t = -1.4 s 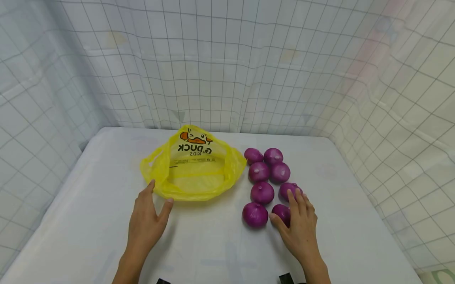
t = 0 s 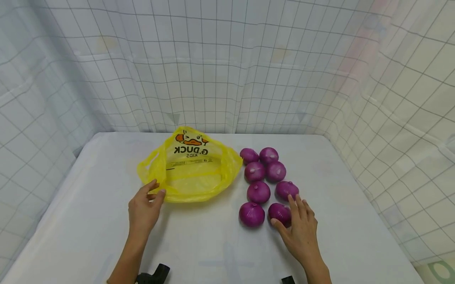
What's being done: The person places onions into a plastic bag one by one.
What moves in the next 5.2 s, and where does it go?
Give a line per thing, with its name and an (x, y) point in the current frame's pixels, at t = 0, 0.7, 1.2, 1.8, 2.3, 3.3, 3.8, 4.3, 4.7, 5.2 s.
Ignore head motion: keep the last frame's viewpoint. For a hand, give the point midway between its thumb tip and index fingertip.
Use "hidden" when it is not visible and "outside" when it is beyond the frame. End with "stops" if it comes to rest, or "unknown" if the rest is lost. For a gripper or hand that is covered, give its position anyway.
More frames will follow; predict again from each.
red onion: (279, 214) (279, 214) (279, 214) (278, 215) (279, 215) (283, 212) (281, 199) (261, 178) (243, 162) (214, 147)
right hand: (273, 208) (272, 213) (270, 213) (270, 213) (272, 214) (276, 211) (273, 200) (253, 178) (236, 162) (207, 148)

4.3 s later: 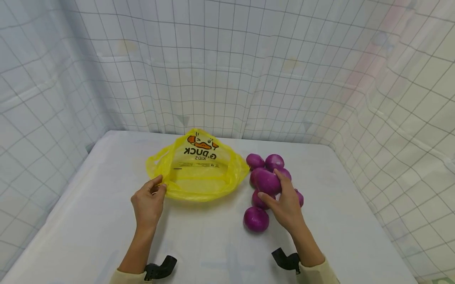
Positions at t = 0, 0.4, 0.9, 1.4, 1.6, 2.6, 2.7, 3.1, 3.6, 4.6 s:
red onion: (268, 182) (251, 166) (224, 150) (205, 144) (201, 145) (185, 162) (184, 163) (184, 165) (182, 174) (182, 174)
right hand: (260, 182) (244, 165) (217, 150) (198, 144) (194, 145) (179, 165) (178, 166) (177, 168) (186, 153) (289, 171)

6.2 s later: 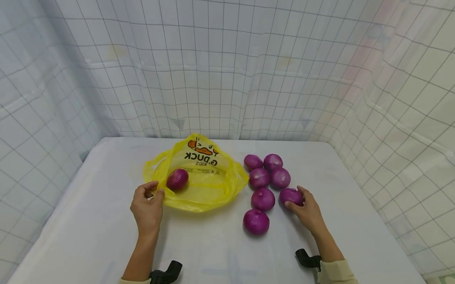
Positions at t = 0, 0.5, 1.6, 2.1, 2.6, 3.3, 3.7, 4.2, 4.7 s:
red onion: (291, 198) (293, 195) (243, 165) (215, 163) (205, 165) (199, 169) (199, 173) (199, 177) (199, 181)
right hand: (286, 194) (287, 192) (237, 164) (208, 161) (197, 163) (192, 167) (192, 170) (192, 174) (192, 174)

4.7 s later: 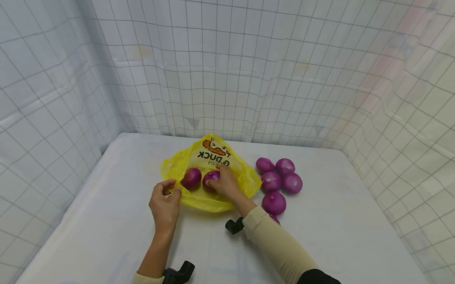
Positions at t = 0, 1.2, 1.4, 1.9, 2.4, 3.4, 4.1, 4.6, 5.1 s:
red onion: (292, 183) (292, 183) (292, 183) (292, 183) (292, 183) (293, 181) (293, 181) (295, 179) (292, 174)
right hand: (205, 173) (229, 160) (241, 160) (267, 161) (286, 169) (285, 177) (285, 177) (288, 175) (286, 169)

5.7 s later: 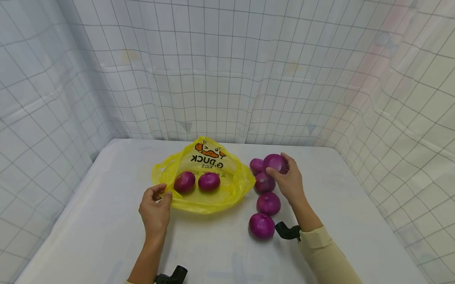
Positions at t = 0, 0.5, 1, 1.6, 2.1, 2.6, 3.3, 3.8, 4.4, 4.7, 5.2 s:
red onion: (274, 165) (257, 159) (237, 159) (212, 169) (202, 176) (199, 181) (197, 185) (198, 185) (197, 193) stops
right hand: (267, 160) (250, 154) (229, 154) (204, 164) (193, 173) (189, 178) (188, 182) (189, 183) (191, 179) (196, 172) (225, 156)

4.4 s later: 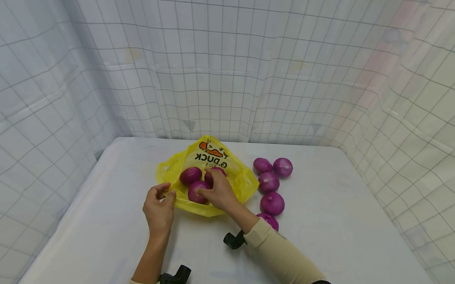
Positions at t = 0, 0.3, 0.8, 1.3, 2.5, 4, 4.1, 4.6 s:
red onion: (282, 167) (282, 167) (282, 167) (282, 167) (282, 167) (285, 165) (286, 164) (285, 158)
right hand: (194, 179) (199, 171) (228, 155) (256, 148) (278, 157) (277, 162) (278, 161) (276, 153)

